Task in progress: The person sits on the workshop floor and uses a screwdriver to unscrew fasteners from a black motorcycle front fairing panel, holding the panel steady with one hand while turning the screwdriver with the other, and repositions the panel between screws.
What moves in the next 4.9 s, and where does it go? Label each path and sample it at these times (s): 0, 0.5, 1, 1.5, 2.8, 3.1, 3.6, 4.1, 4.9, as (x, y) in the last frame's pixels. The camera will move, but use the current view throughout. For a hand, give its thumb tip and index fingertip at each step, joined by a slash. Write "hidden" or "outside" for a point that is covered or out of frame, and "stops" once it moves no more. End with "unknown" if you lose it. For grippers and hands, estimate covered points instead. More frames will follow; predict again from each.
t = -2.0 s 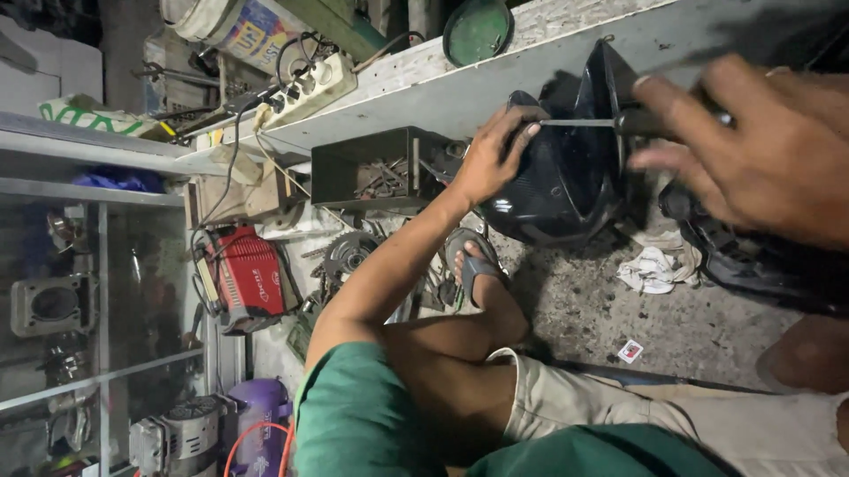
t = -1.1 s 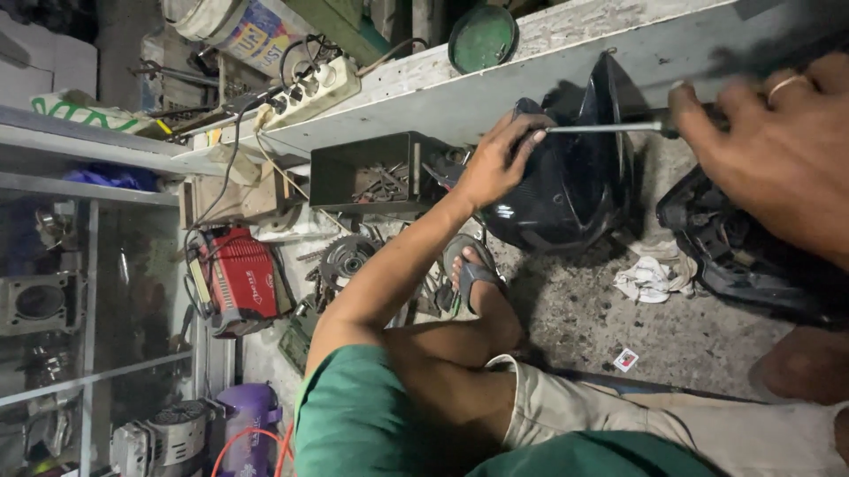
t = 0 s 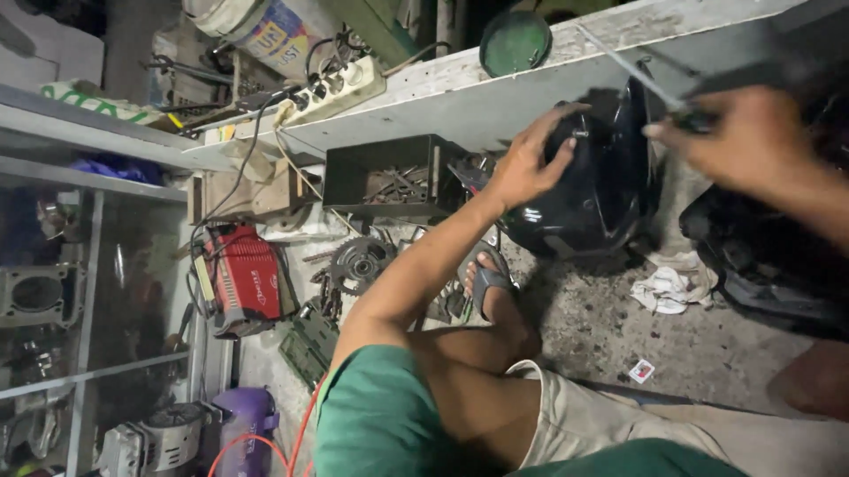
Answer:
long screwdriver with dark handle: (667, 101) (597, 108) (589, 138) (580, 148) (580, 130) (578, 135) (574, 137) (579, 125) (564, 103)
black motorcycle front fairing: (585, 186) (578, 191) (576, 191) (574, 192) (577, 188) (573, 196) (572, 200) (574, 196) (591, 183)
left hand: (568, 148)/(581, 108) (572, 150)/(582, 109) (568, 157)/(582, 109) (566, 160)/(581, 110) (573, 148)/(566, 88) (571, 147)/(570, 86) (563, 155)/(563, 96) (565, 153)/(552, 100) (574, 117)/(568, 120)
right hand: (665, 135)/(695, 116) (590, 134)/(607, 136) (584, 152)/(600, 118) (594, 155)/(596, 117) (595, 148)/(599, 133) (592, 149)/(595, 139) (590, 147)/(592, 143) (595, 143)/(599, 136) (579, 130)/(587, 117)

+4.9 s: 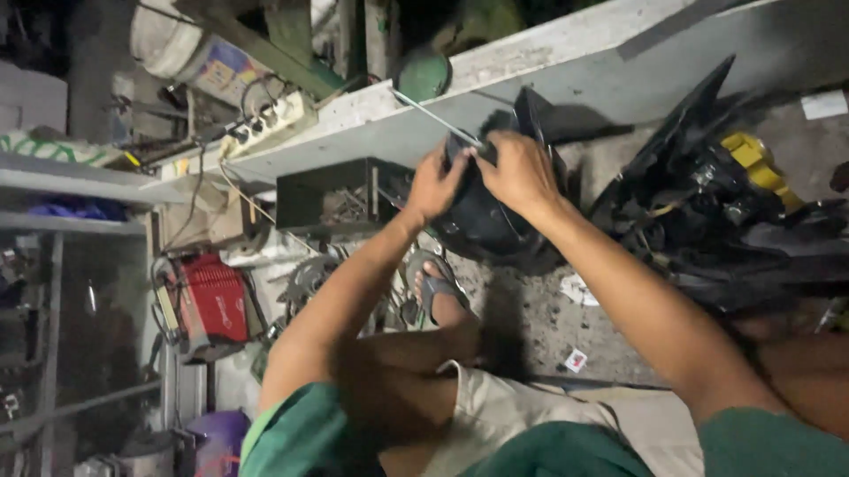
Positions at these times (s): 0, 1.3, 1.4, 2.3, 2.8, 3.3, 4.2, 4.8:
long screwdriver with dark handle: (464, 136) (471, 176) (468, 157) (444, 83) (488, 116) (541, 155) (490, 179) (513, 186)
black motorcycle front fairing: (494, 205) (494, 213) (494, 211) (485, 214) (487, 207) (500, 206) (476, 207) (499, 232)
left hand: (468, 151)/(468, 152) (457, 160)/(469, 150) (455, 166)/(465, 154) (479, 176)/(462, 153) (447, 174)/(452, 167) (416, 179)/(411, 175) (445, 199)/(437, 175) (498, 206)/(485, 183)
right hand: (479, 160)/(487, 147) (480, 172)/(484, 156) (491, 174)/(493, 164) (459, 97)/(457, 79) unknown

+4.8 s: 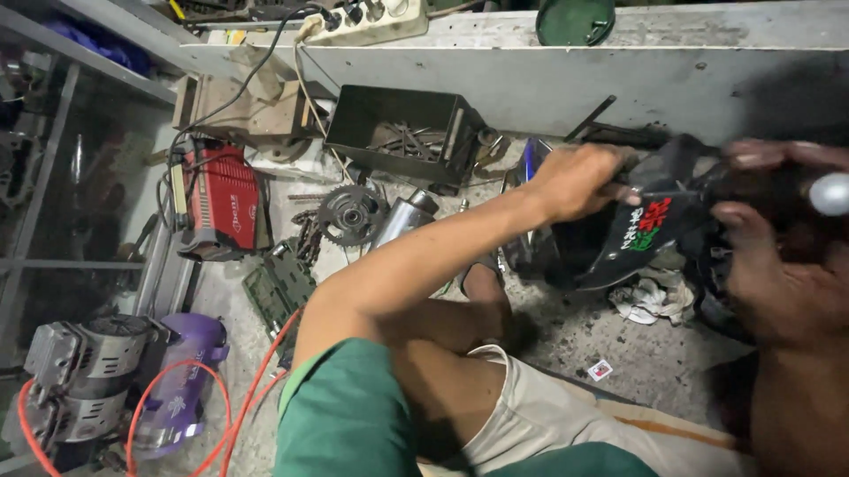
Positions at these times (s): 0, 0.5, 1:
black motorcycle front fairing: (617, 228) (613, 206) (614, 209)
left hand: (630, 199)/(622, 168) (626, 164)/(659, 140) (626, 163)/(661, 134)
right hand: (720, 209)/(794, 155) (729, 201)/(807, 162) (721, 208)/(802, 173)

